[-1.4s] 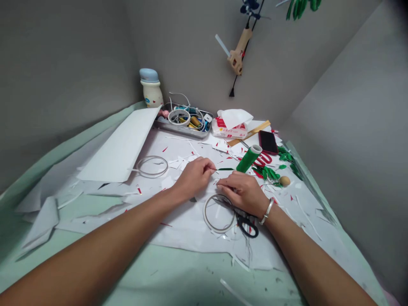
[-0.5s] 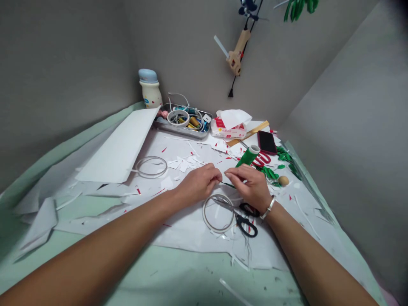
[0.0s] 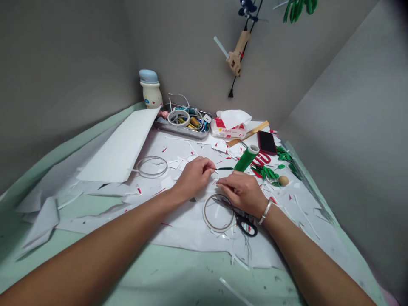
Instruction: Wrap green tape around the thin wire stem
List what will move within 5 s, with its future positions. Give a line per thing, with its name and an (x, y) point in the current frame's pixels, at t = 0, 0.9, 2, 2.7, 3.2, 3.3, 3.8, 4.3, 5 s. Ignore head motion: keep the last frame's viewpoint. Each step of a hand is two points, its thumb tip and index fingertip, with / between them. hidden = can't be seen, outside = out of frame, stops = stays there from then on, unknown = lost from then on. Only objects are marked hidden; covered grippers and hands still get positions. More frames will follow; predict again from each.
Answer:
thin wire stem with green wrapping: (224, 169) (228, 182) (228, 169) (228, 168) (233, 187) (235, 181) (227, 181) (226, 167) (226, 166)
left hand: (212, 171)/(215, 172) (216, 180)/(221, 182) (218, 172)/(219, 172) (218, 171)/(219, 171) (220, 183)/(224, 186) (223, 180)/(225, 181) (216, 178)/(219, 180) (215, 170)/(217, 170) (214, 170)/(216, 170)
right hand: (221, 187)/(216, 188) (229, 176)/(224, 177) (223, 184)/(217, 186) (223, 183)/(218, 185) (235, 169)/(231, 170) (233, 170)/(230, 172) (228, 177)/(222, 177) (222, 186)/(217, 188) (221, 186)/(216, 188)

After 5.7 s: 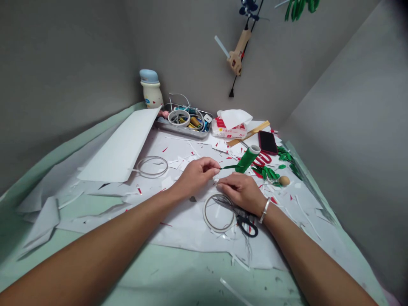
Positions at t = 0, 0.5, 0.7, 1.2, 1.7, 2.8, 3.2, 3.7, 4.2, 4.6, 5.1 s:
thin wire stem with green wrapping: (229, 167) (235, 185) (228, 168) (235, 185) (228, 184) (228, 168) (234, 188) (223, 178) (225, 169) (233, 186) (232, 173)
left hand: (218, 171)/(219, 171) (223, 182)/(226, 184) (217, 171)/(219, 171) (222, 183)/(225, 184) (217, 180)/(221, 183) (216, 170)/(217, 170) (220, 184)/(225, 186) (214, 179)/(218, 181) (214, 172)/(216, 172) (220, 183)/(224, 185) (218, 175)/(221, 175)
right hand: (222, 186)/(217, 188) (234, 172)/(230, 173) (224, 184)/(219, 186) (234, 171)/(230, 172) (229, 177)/(224, 179) (223, 186)/(219, 188) (234, 172)/(229, 173) (224, 182)/(219, 182) (221, 186)/(217, 189) (232, 172)/(229, 173) (226, 180)/(222, 181)

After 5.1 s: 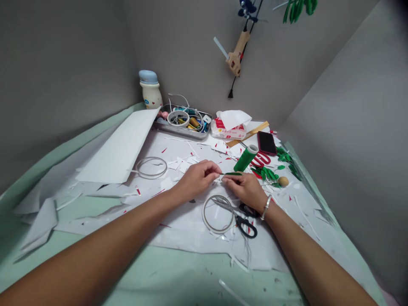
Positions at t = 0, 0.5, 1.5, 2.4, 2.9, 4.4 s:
thin wire stem with green wrapping: (231, 173) (226, 185) (232, 187) (229, 170) (234, 186) (236, 181)
left hand: (217, 176)/(220, 176) (216, 180)/(220, 183) (219, 182)/(224, 185) (217, 172)/(219, 173) (219, 182)/(225, 184) (223, 182)/(225, 183)
right hand: (226, 181)/(221, 181) (226, 179)/(222, 180) (234, 171)/(230, 172) (224, 184)/(219, 186) (234, 172)/(229, 173) (230, 176)/(226, 177)

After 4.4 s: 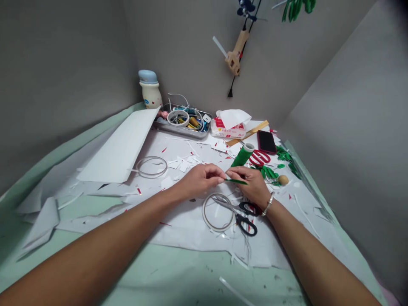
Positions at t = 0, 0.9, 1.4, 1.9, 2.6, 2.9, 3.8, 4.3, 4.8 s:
thin wire stem with green wrapping: (236, 180) (224, 167) (233, 173) (234, 184) (234, 184) (225, 168) (223, 170) (229, 168) (233, 185)
left hand: (223, 181)/(225, 181) (212, 169)/(214, 170) (220, 174)/(222, 175) (219, 180)/(224, 182) (220, 180)/(224, 182) (216, 170)/(218, 171) (210, 170)/(213, 172) (217, 170)/(218, 171) (221, 182)/(224, 184)
right hand: (230, 175)/(225, 176) (220, 186)/(216, 187) (226, 178)/(222, 180) (233, 171)/(229, 172) (233, 172)/(228, 172) (221, 184)/(217, 185) (220, 188)/(216, 189) (224, 182)/(219, 183) (233, 171)/(229, 172)

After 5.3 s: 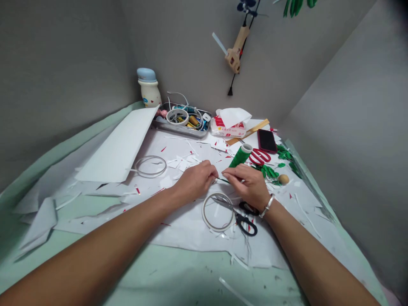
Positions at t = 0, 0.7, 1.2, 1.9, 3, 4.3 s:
thin wire stem with green wrapping: (224, 180) (229, 185) (222, 171) (220, 175) (229, 181) (225, 182)
right hand: (226, 176)/(222, 177) (230, 173)/(225, 174) (219, 184)/(215, 185) (221, 181)/(217, 182) (230, 172)/(225, 173) (226, 175)/(222, 177)

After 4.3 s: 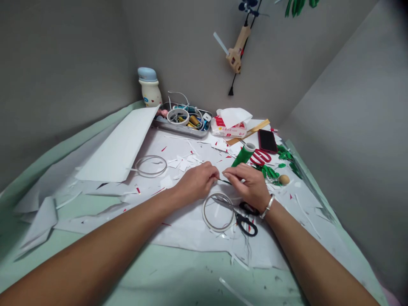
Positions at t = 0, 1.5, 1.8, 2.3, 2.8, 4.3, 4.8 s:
thin wire stem with green wrapping: (226, 182) (236, 180) (224, 170) (230, 170) (236, 185) (225, 166) (235, 176)
left hand: (214, 178)/(219, 180) (222, 179)/(224, 180) (211, 171)/(214, 172) (217, 172)/(219, 172) (223, 182)/(225, 184) (214, 169)/(215, 170) (222, 176)/(223, 177)
right hand: (227, 175)/(222, 177) (231, 173)/(227, 174) (220, 186)/(215, 185) (223, 184)/(218, 185) (233, 171)/(228, 171) (219, 187)/(215, 189) (228, 175)/(224, 177)

